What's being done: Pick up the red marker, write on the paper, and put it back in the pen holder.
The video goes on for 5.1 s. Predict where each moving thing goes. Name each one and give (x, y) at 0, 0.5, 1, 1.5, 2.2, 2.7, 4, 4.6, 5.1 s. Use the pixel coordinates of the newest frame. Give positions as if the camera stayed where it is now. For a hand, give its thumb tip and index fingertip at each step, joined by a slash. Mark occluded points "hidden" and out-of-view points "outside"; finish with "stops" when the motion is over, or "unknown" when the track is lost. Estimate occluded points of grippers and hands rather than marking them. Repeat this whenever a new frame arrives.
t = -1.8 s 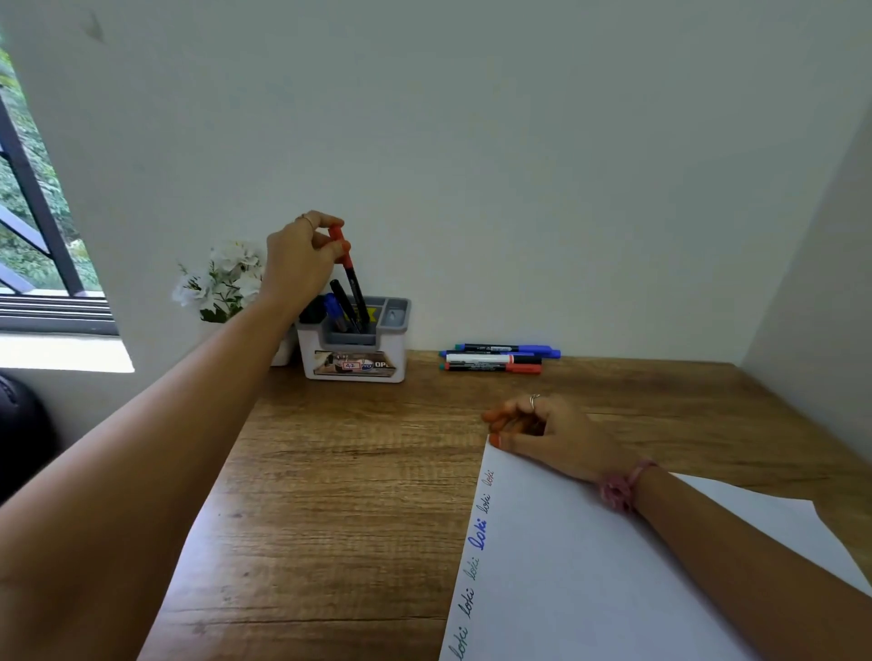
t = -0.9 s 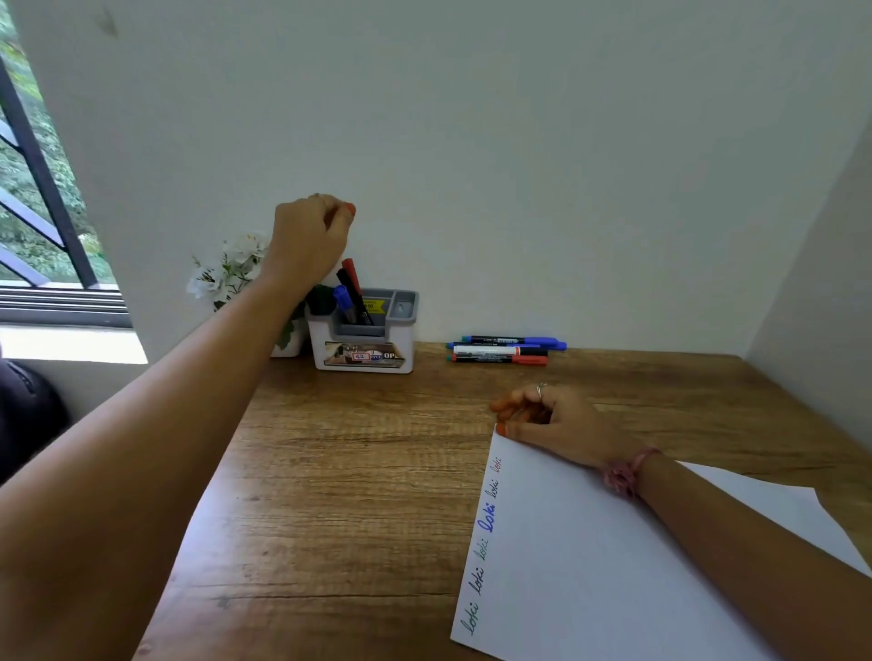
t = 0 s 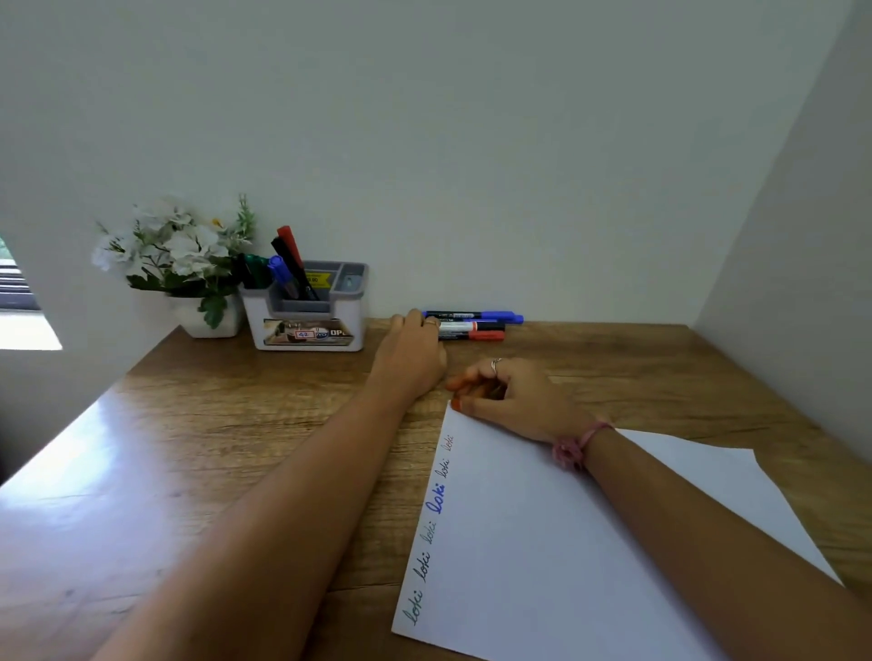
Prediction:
red-capped marker with teal end: (458, 335) (451, 348) (445, 347) (508, 368) (510, 369) (511, 370) (487, 369) stops
left hand: (436, 335)/(432, 313) (441, 350)/(441, 339) (459, 319)/(450, 289) (486, 401)/(492, 432) (472, 386)/(433, 448) (477, 376)/(478, 434) (445, 490)/(414, 445) stops
right hand: (458, 399)/(450, 386) (452, 403)/(460, 398) (435, 377)/(446, 357) (468, 357)/(446, 380) (468, 355)/(441, 383) (466, 352)/(430, 373) (462, 390)/(464, 388) stops

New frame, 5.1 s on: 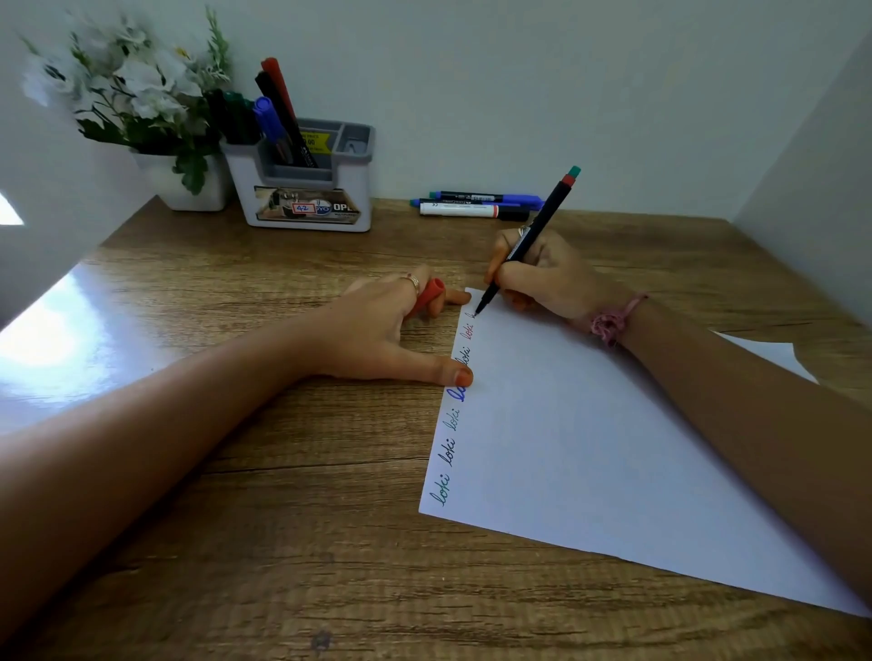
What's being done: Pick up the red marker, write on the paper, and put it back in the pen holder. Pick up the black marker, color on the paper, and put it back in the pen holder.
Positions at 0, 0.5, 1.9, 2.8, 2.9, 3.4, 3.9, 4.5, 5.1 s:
red-capped marker with teal end: (527, 240) (527, 237) (560, 204) (499, 232) (479, 255) (462, 250) (340, 101) (282, 70) (289, 124)
left hand: (473, 372)/(440, 322) (474, 375)/(440, 323) (453, 283)/(437, 291) (429, 266)/(438, 248) (434, 271)/(444, 255) (420, 262)/(429, 236) (290, 74)/(255, 64) (283, 6)/outside (303, 48)/(272, 17)
right hand: (485, 272)/(490, 273) (486, 267)/(492, 268) (513, 222)/(510, 227) (475, 247)/(463, 226) (469, 254)/(445, 243) (474, 249)/(470, 247) (489, 286)/(485, 276) (488, 277)/(487, 268) (491, 280)/(491, 269)

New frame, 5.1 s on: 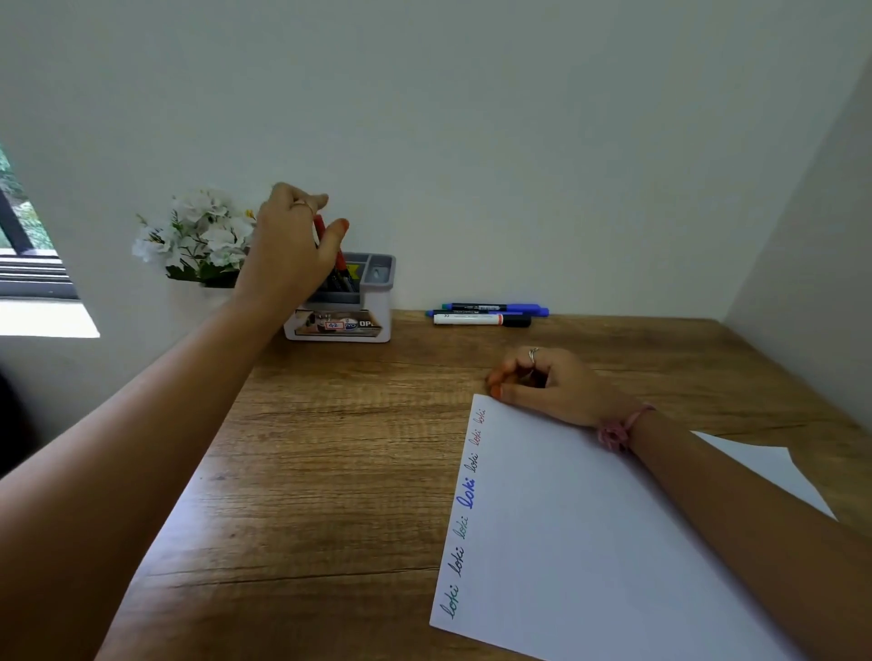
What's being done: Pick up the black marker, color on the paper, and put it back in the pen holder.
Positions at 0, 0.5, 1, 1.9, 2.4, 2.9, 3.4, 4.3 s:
white whiteboard marker with black cap: (481, 320) (481, 320) (482, 325) (461, 351) (551, 361) (562, 339) (554, 337) (534, 403)
left hand: (341, 216)/(320, 193) (452, 317)/(457, 288) (457, 327)/(453, 315) (478, 284)/(476, 277) (550, 401)/(551, 418) (549, 365)/(544, 367) (545, 362)/(543, 374) (449, 507)/(450, 380)
right hand: (495, 388)/(493, 382) (496, 387)/(494, 383) (495, 386)/(491, 380) (491, 332)/(485, 340) (522, 351)/(516, 380) (534, 322)/(519, 348) (537, 317)/(515, 340) (519, 388)/(498, 410)

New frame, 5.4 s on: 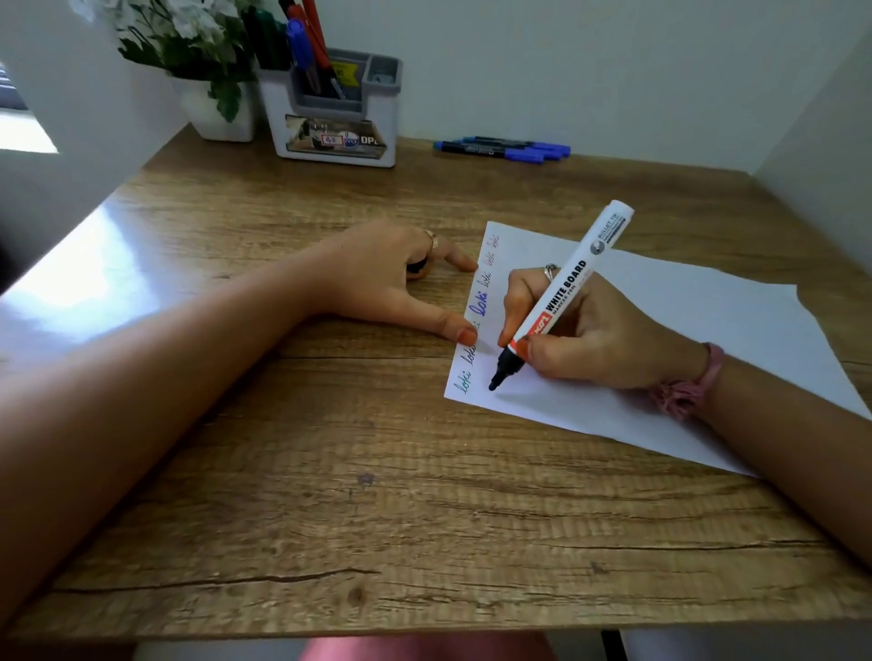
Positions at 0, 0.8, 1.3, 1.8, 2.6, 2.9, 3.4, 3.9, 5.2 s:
white whiteboard marker with black cap: (561, 294) (556, 296) (559, 292) (558, 283) (560, 280) (588, 243) (562, 229) (563, 216) (520, 229)
left hand: (476, 330)/(487, 259) (483, 331)/(485, 262) (475, 327)/(484, 262) (475, 328)/(482, 263) (484, 335)/(483, 264) (483, 332)/(501, 241) (439, 236)/(467, 167) (446, 262)/(466, 166) (452, 238)/(460, 195)
right hand: (513, 340)/(514, 339) (509, 353)/(512, 345) (507, 341)/(507, 337) (508, 327)/(508, 326) (504, 334)/(511, 329) (529, 287)/(525, 285) (541, 235)/(544, 219) (545, 229)/(557, 215) (526, 252)/(520, 232)

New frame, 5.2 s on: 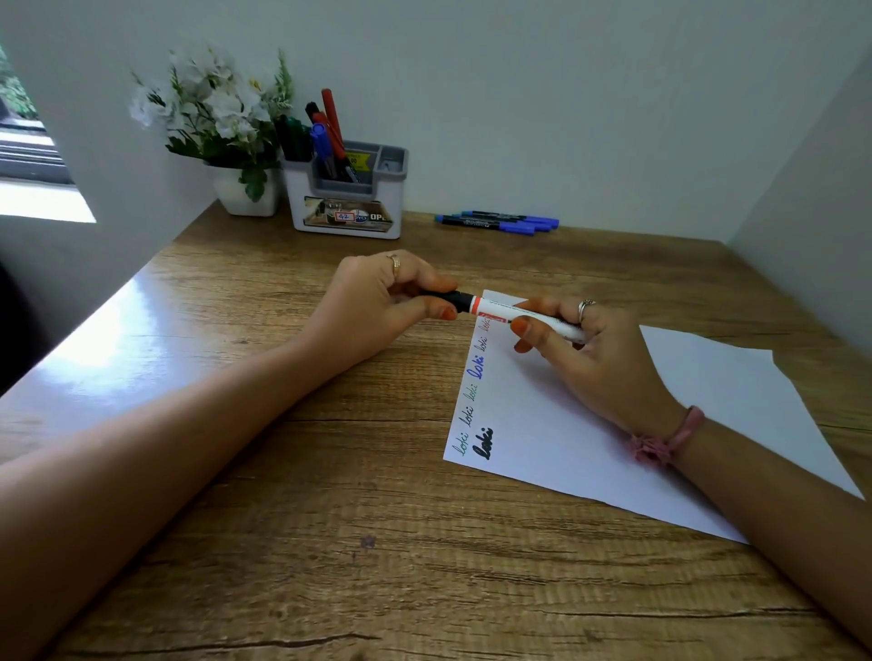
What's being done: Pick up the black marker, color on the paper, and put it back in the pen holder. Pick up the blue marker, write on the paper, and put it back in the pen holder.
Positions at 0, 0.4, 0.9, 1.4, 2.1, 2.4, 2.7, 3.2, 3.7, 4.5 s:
white whiteboard marker with black cap: (507, 315) (506, 309) (405, 213) (354, 40) (382, 113) (389, 160) stops
left hand: (450, 310)/(458, 273) (453, 307)/(459, 275) (378, 183)/(359, 158) (339, 12)/outside (373, 85)/(365, 64) (374, 97)/(364, 67) (441, 97)/(447, 73) (458, 215)/(449, 195) (463, 218)/(453, 213) (498, 160)/(499, 151)
right hand: (517, 324)/(511, 306) (523, 314)/(510, 316) (522, 347)/(491, 319) (522, 346)/(490, 331) (521, 345)/(487, 337) (521, 346)/(483, 338) (521, 347)/(483, 341) (522, 347)/(484, 339) (521, 347)/(483, 341) (512, 323)/(504, 308)

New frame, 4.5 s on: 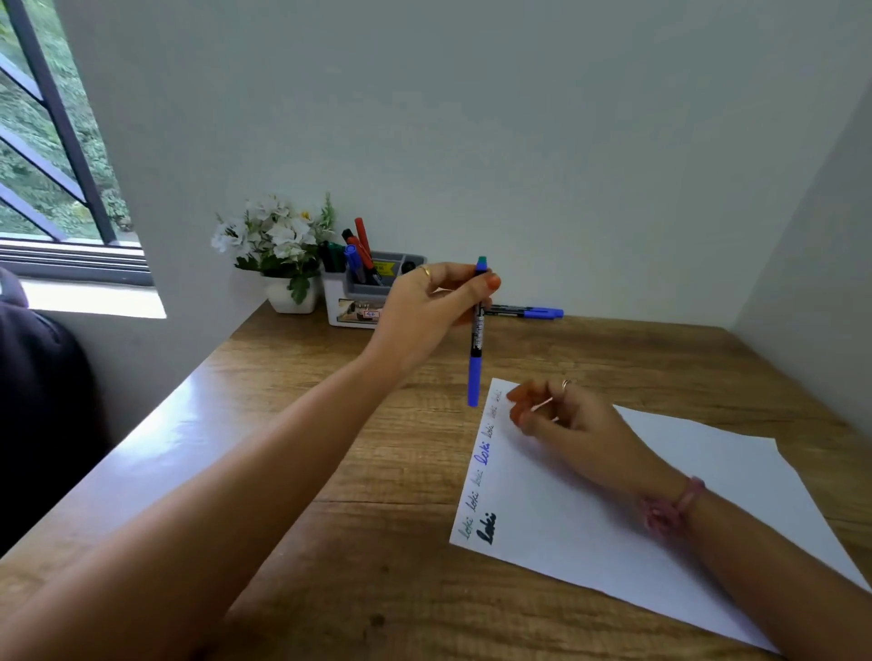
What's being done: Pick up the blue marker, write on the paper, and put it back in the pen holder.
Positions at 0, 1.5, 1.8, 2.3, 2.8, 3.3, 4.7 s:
blue-capped black marker: (477, 331) (568, 371) (573, 354) (566, 373) (553, 424) (532, 422) (530, 417)
left hand: (492, 281)/(493, 273) (581, 373)/(584, 361) (589, 366)/(587, 346) (483, 395)/(479, 359) (481, 464)/(499, 425) (480, 461)/(494, 426) (480, 453)/(489, 428)
right hand: (512, 412)/(504, 398) (564, 364)/(535, 362) (565, 353)/(539, 355) (561, 356)/(552, 365) (525, 434)/(492, 441) (499, 472)/(493, 474) (492, 473)/(487, 472)

